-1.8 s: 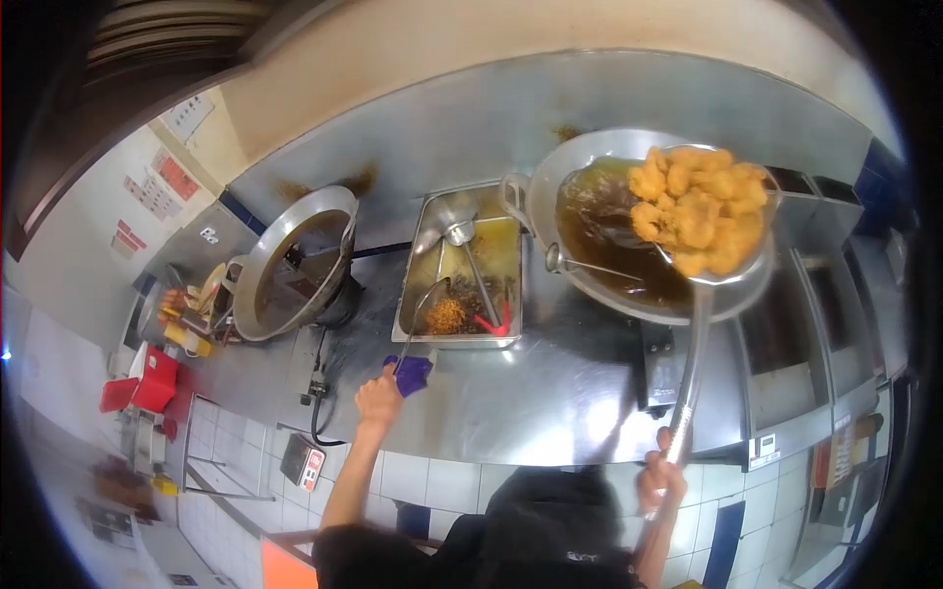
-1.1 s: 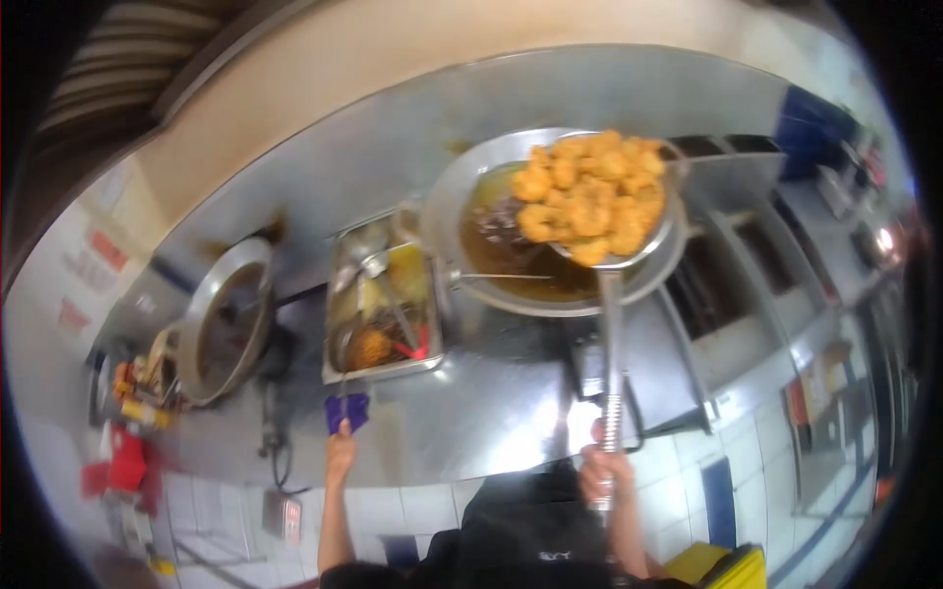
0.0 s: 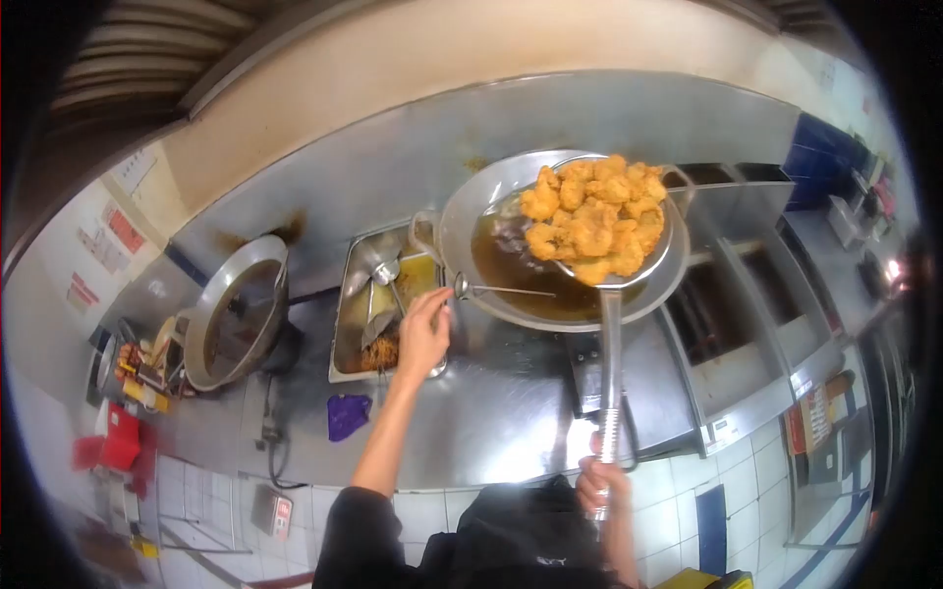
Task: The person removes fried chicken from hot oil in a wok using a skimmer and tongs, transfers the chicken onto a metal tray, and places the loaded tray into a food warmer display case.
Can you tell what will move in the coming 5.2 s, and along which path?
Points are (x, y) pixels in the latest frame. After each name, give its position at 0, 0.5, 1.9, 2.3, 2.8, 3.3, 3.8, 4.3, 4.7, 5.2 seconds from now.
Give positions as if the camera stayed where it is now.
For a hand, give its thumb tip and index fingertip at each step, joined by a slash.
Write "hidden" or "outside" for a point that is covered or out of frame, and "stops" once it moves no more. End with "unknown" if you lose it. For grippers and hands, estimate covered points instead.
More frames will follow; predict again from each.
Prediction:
large long-handled metal skimmer: (609, 286) (611, 283) (513, 227) (344, 270) (373, 312) (380, 308) stops
heap of golden fried chicken: (595, 215) (598, 214) (483, 155) (322, 213) (361, 269) (373, 266) (373, 268) (384, 270) stops
small fine-mesh skimmer: (379, 327) (379, 327) (379, 327) (379, 327) (379, 327) (379, 327) (369, 345) (371, 351) (350, 327) (362, 340)
left hand: (444, 310)/(447, 294) (479, 314)/(481, 299) (538, 397)/(546, 379) (364, 373)/(370, 361) (376, 380)/(384, 375) (367, 368)/(374, 365) (364, 354)/(373, 359) (375, 413)/(386, 417) (340, 417)/(340, 419) (350, 421)/(348, 422)
right hand: (597, 464)/(596, 450) (594, 464)/(594, 450) (505, 449)/(501, 446) (342, 408)/(347, 413) (359, 401)/(357, 408) (405, 379)/(418, 372) (387, 445)/(386, 445) (384, 462)/(390, 461) (403, 416)/(402, 424) (357, 380)/(352, 388)

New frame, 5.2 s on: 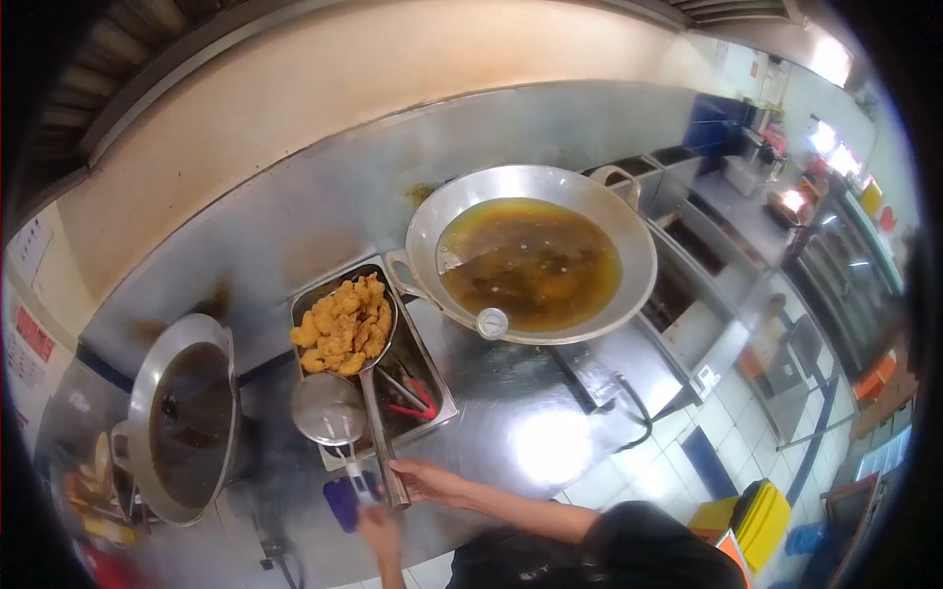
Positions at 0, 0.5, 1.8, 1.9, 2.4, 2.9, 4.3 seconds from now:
small fine-mesh skimmer: (330, 411) (412, 198) (565, 258) (559, 244) (537, 223) (492, 226) hidden
left hand: (373, 506)/(370, 507) (386, 311)/(380, 315) (589, 276)/(594, 281) (584, 269)/(590, 270) (569, 260)/(572, 256) (525, 306)/(523, 288) unknown
right hand: (393, 462)/(382, 472) (579, 449)/(573, 452) (646, 476)/(640, 477) (650, 478)/(643, 480) (653, 482)/(646, 484) (650, 459)/(644, 458) unknown

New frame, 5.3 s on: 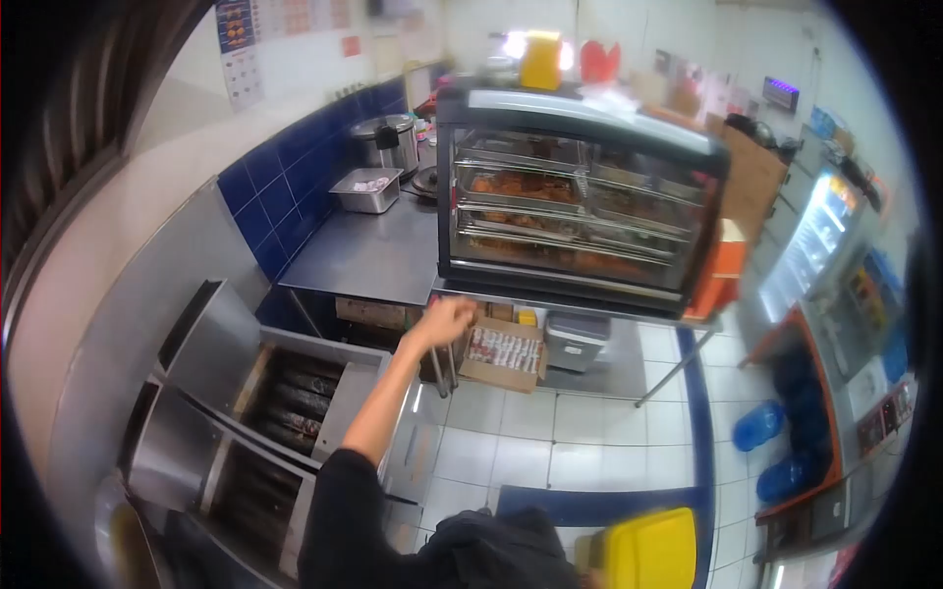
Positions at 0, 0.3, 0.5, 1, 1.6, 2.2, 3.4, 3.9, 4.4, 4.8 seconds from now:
sliding glass warmer door: (516, 203) (520, 200) (519, 199) (623, 205) (639, 211) hidden hidden hidden hidden hidden
shallow rectangular metal tray: hidden (533, 153) (533, 153) (533, 153) (523, 145) (518, 221) outside outside outside outside
dark brown fried chicken pieces: hidden hidden hidden hidden (537, 148) (547, 190) outside outside outside outside
left hand: (468, 315)/(471, 306) (465, 203)/(455, 191) (463, 187)/(456, 187) (552, 179)/(552, 179) (523, 149)/(525, 144) (518, 206)/(506, 196) unknown
right hand: (586, 563)/(584, 565) (609, 504)/(607, 507) (633, 447)/(632, 449) (577, 204)/(583, 204) (594, 197)/(595, 207) (601, 216)/(595, 209) outside outside outside outside

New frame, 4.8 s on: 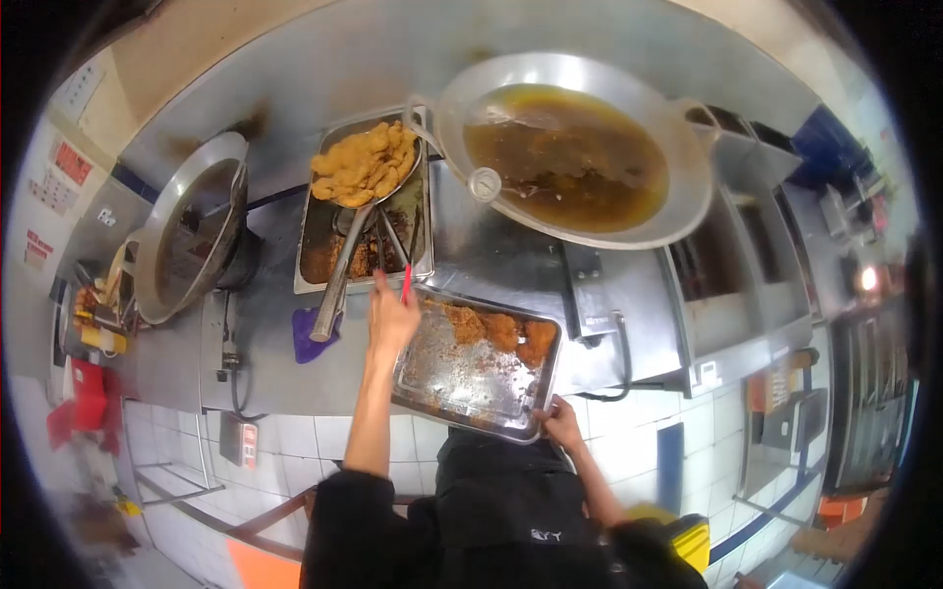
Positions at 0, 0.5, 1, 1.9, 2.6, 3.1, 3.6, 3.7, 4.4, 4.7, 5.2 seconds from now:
large long-handled metal skimmer: (362, 211) (362, 211) (362, 211) (362, 211) (362, 211) (362, 211) (368, 219) (376, 232) (386, 239) stops
red-handled metal tongs: (410, 269) (460, 404) (449, 416) (456, 418) (474, 391) (317, 411) (282, 331) (302, 296) (343, 271) (347, 383) (442, 394)
shallow rectangular metal tray: (474, 364) (468, 365) (465, 365) (472, 370) (475, 355) (482, 340) stops
dark brown fried chicken pieces: (501, 331) (501, 332) (501, 336) (522, 355) (533, 351) stops
golden fried chicken piece: hidden hidden hidden hidden hidden hidden hidden (319, 208) (330, 220) (348, 286) (486, 315)
left hand: (410, 291)/(373, 272) (453, 431)/(463, 429) (444, 444)/(447, 428) (456, 446)/(443, 425) (455, 417)/(462, 405) (307, 447)/(315, 433) (269, 362)/(290, 358) (287, 328)/(312, 327) (343, 296)/(348, 289) (343, 423)/(349, 405) (423, 425)/(430, 411)
right hand: (534, 411)/(538, 401) (535, 412)/(537, 403) (531, 414)/(534, 407) (527, 433)/(528, 428) (525, 425)/(524, 420) (386, 352)/(387, 355) (347, 340)/(352, 341) (361, 371)/(366, 369) (405, 375)/(403, 370) (436, 354)/(432, 350) (427, 358)/(427, 358)

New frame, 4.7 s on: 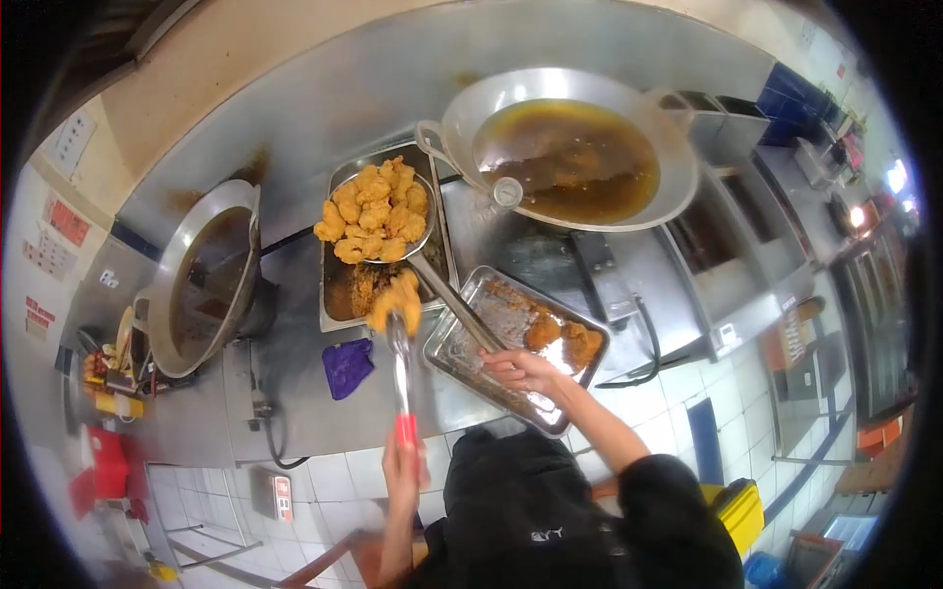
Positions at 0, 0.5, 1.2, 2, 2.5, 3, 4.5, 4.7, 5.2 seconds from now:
red-handled metal tongs: (404, 401) (493, 399) (333, 310) (348, 271) (369, 352) (471, 390) (329, 271) (336, 269) (344, 243)
golden fried chicken piece: (395, 303) (523, 315) stops
golden fried chicken piece: hidden hidden (349, 249) (354, 243) (374, 281) (487, 304) stops
left hand: (408, 439)/(409, 422) (482, 431)/(484, 417) (338, 332)/(337, 330) (348, 283)/(355, 294) (366, 390)/(367, 375) (461, 409)/(474, 403) (335, 288)/(315, 283) (340, 281)/(324, 279) (346, 256)/(334, 260)
right hand: (487, 357)/(482, 354) (479, 361)/(479, 362) (465, 378)/(464, 373) (454, 376)/(456, 374) (470, 349)/(467, 348) (462, 352)/(461, 350) (460, 376)/(460, 371) stops

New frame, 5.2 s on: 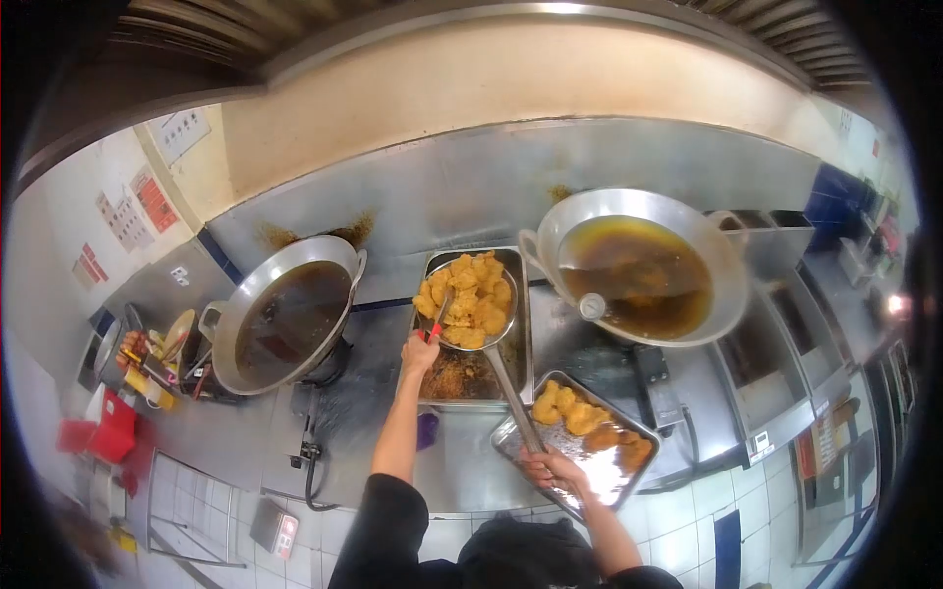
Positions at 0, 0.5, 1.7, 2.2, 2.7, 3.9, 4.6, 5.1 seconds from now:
heap of golden fried chicken: (471, 297) (470, 294) (489, 298) (488, 300) (490, 297) (487, 299) (487, 294) (496, 291)
red-handled metal tongs: (436, 324) (433, 318) (437, 457) (493, 497) (485, 478) (460, 332) (469, 311) (447, 359)
large clump of golden fried chicken: (445, 293) (446, 294) (453, 391) (507, 451) (561, 414) stops
left hand: (436, 336)/(423, 337) (431, 329)/(421, 327) (420, 486)/(422, 472) (479, 520)/(480, 506) (461, 501)/(465, 497) (453, 337)/(462, 347) (466, 314)/(474, 323) (435, 383)/(445, 389)
right hand: (526, 458)/(526, 454) (527, 455)/(526, 450) (535, 442)/(533, 437) (535, 441)/(534, 438) (530, 444)/(529, 440) (522, 454)/(523, 452) (523, 459)/(521, 453) (533, 444)/(531, 441)

